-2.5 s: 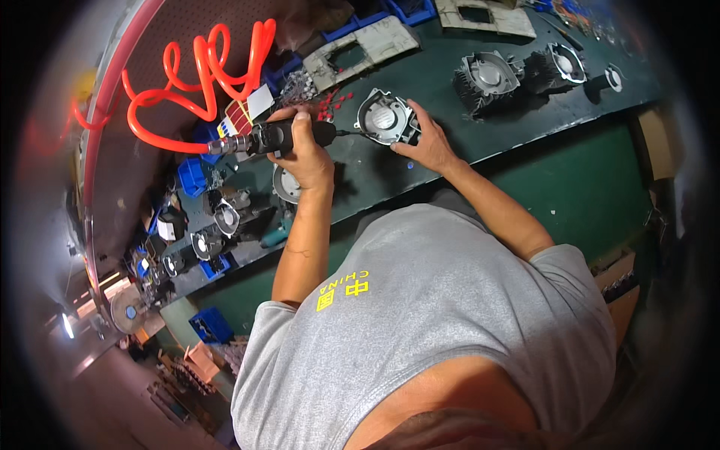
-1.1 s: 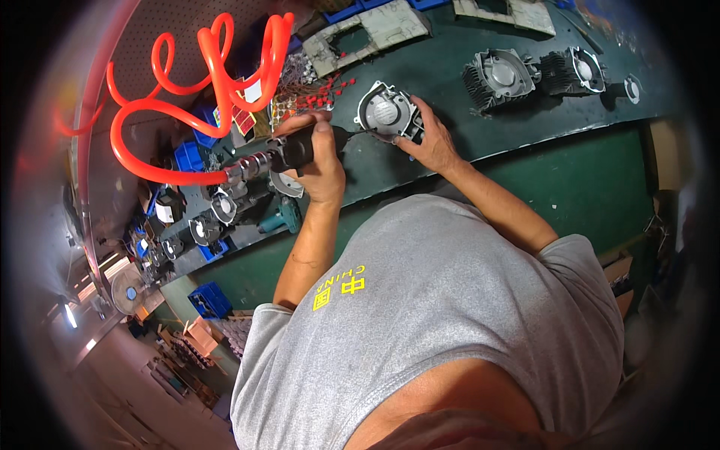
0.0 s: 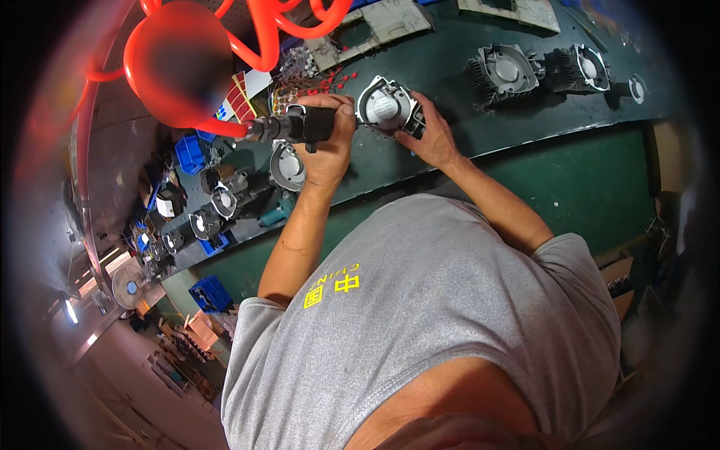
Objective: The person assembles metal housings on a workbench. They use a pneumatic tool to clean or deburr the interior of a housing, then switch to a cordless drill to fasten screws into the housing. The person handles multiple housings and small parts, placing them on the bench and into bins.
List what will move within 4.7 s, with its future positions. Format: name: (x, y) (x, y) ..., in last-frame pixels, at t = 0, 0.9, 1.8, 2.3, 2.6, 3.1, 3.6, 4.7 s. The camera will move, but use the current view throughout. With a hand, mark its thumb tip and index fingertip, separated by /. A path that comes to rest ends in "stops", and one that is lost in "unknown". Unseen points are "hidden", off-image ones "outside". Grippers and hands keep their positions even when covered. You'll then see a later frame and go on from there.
black pneumatic screwdriver with red coiled hose: (304, 125) (302, 138) (320, 94) (347, 43) (352, 42) (319, 65) (287, 102) (301, 75)
finned metal housing with white center: (386, 107) (388, 113) (396, 109) (397, 108) (400, 107) (392, 108) (391, 109) hidden
left hand: (352, 106)/(336, 103) (339, 114)/(326, 108) (362, 70)/(350, 63) (394, 45)/(393, 44) (397, 47)/(393, 48) (371, 52)/(367, 42) (328, 79)/(316, 72) (346, 65)/(337, 59)

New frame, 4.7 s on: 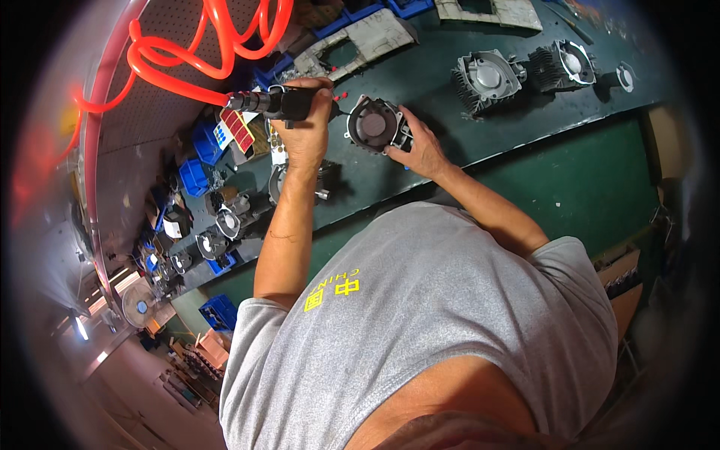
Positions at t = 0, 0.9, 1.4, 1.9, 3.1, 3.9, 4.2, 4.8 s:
black pneumatic screwdriver with red coiled hose: (287, 103) (266, 144) (302, 170) (349, 143) (283, 135) (437, 50) (447, 40) (464, 5)
finned metal housing with white center: hidden (373, 127) (369, 127) (379, 120) (382, 130) (457, 81) stops
left hand: (328, 91)/(318, 85) (306, 113)/(294, 107) (335, 146)/(318, 136) (385, 136)/(373, 110) (324, 110)/(308, 95) (457, 32)/(447, 24) (469, 26)/(462, 17) (499, 13)/(498, 10)

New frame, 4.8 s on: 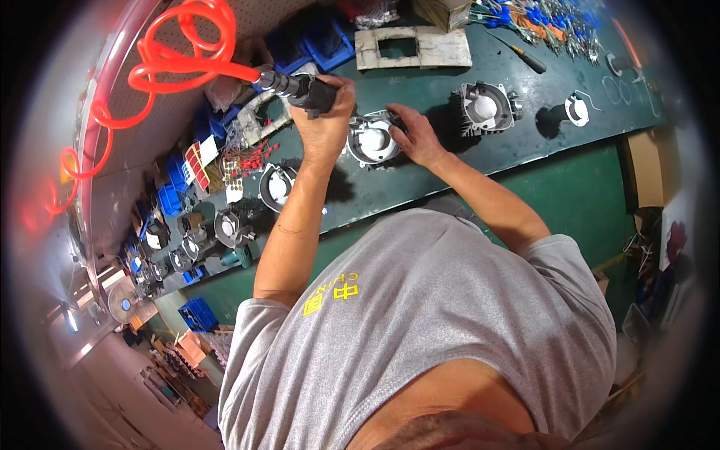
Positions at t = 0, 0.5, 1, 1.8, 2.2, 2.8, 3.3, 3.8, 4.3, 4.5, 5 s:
black pneumatic screwdriver with red coiled hose: (308, 93) (294, 105) (301, 185) (296, 196) (296, 196) (319, 183) (320, 177) (313, 173) (324, 160) (326, 158) (356, 139)
left hand: (351, 87)/(347, 85) (333, 95)/(326, 86) (327, 162)/(311, 154) (328, 170)/(310, 162) (325, 171)/(308, 163) (353, 162)/(337, 147) (363, 155)/(348, 148) (352, 153)/(334, 141) (359, 139)/(341, 126) (362, 138)/(345, 126) (392, 130)/(381, 112)

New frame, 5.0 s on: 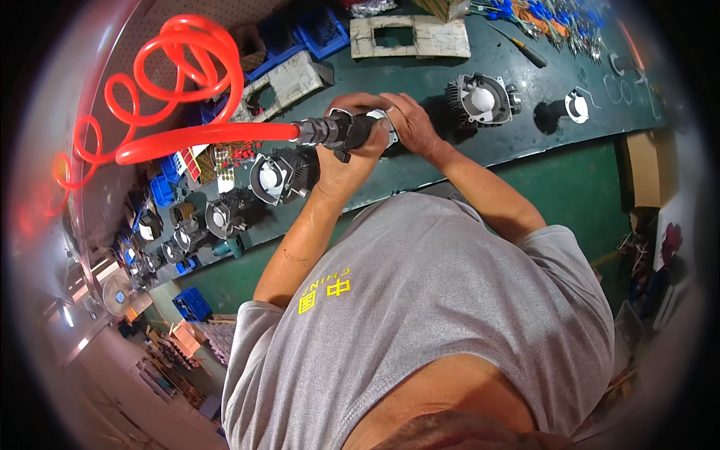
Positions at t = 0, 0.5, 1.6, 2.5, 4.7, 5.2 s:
black pneumatic screwdriver with red coiled hose: (347, 130) (355, 116) (323, 133) (267, 175) (281, 128) (248, 147)
finned metal housing with white center: (379, 127) hidden (370, 123) (361, 127) stops
left hand: (385, 122)/(373, 103) (391, 117)/(380, 106) (361, 123)/(346, 109) (292, 146)/(274, 142) (318, 117)/(307, 114) (275, 121)/(270, 111)

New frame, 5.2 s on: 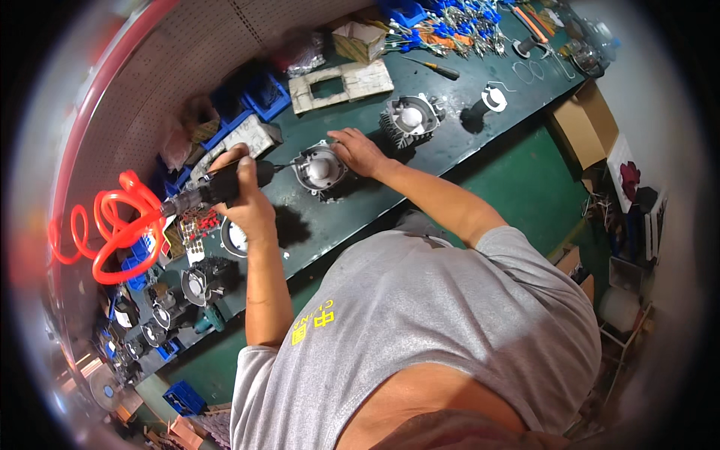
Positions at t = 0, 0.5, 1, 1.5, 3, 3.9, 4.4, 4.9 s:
black pneumatic screwdriver with red coiled hose: (225, 184) (310, 133) (359, 115) (382, 92) (413, 103) (438, 83) stops
finned metal housing with white center: (321, 170) (346, 146) stops
left hand: (247, 159)/(242, 150) (336, 110)/(319, 100) (382, 99)/(368, 92) (413, 88)/(401, 78) (438, 95)/(426, 80) (462, 87)/(456, 75) (464, 91)/(460, 81) (463, 89)/(456, 74)
right hand: (335, 149)/(332, 133) (431, 111)/(429, 98) (423, 107)/(416, 97) stops

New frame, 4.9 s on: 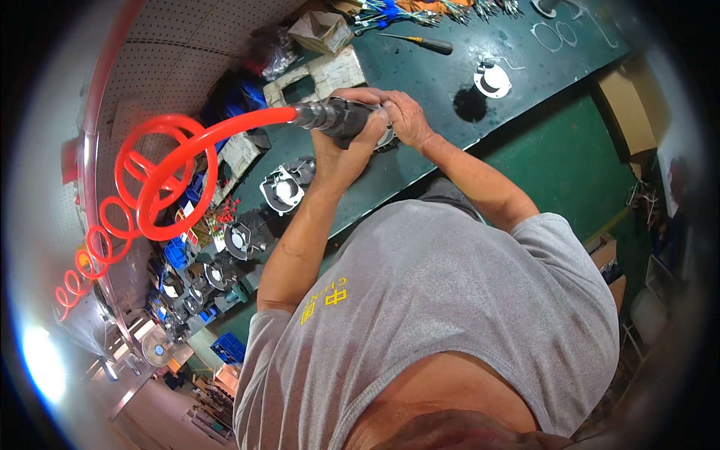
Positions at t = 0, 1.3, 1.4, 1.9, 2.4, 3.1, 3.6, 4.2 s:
black pneumatic screwdriver with red coiled hose: (340, 119) (286, 135) (286, 134) (280, 117) (300, 95) (273, 135) (288, 167) (327, 167)
left hand: (384, 115)/(373, 97) (317, 112)/(303, 102) (315, 112)/(302, 102) (316, 97)/(304, 86) (343, 85)/(334, 77) (312, 112)/(294, 99) (320, 149)/(303, 135) (364, 158)/(354, 134)

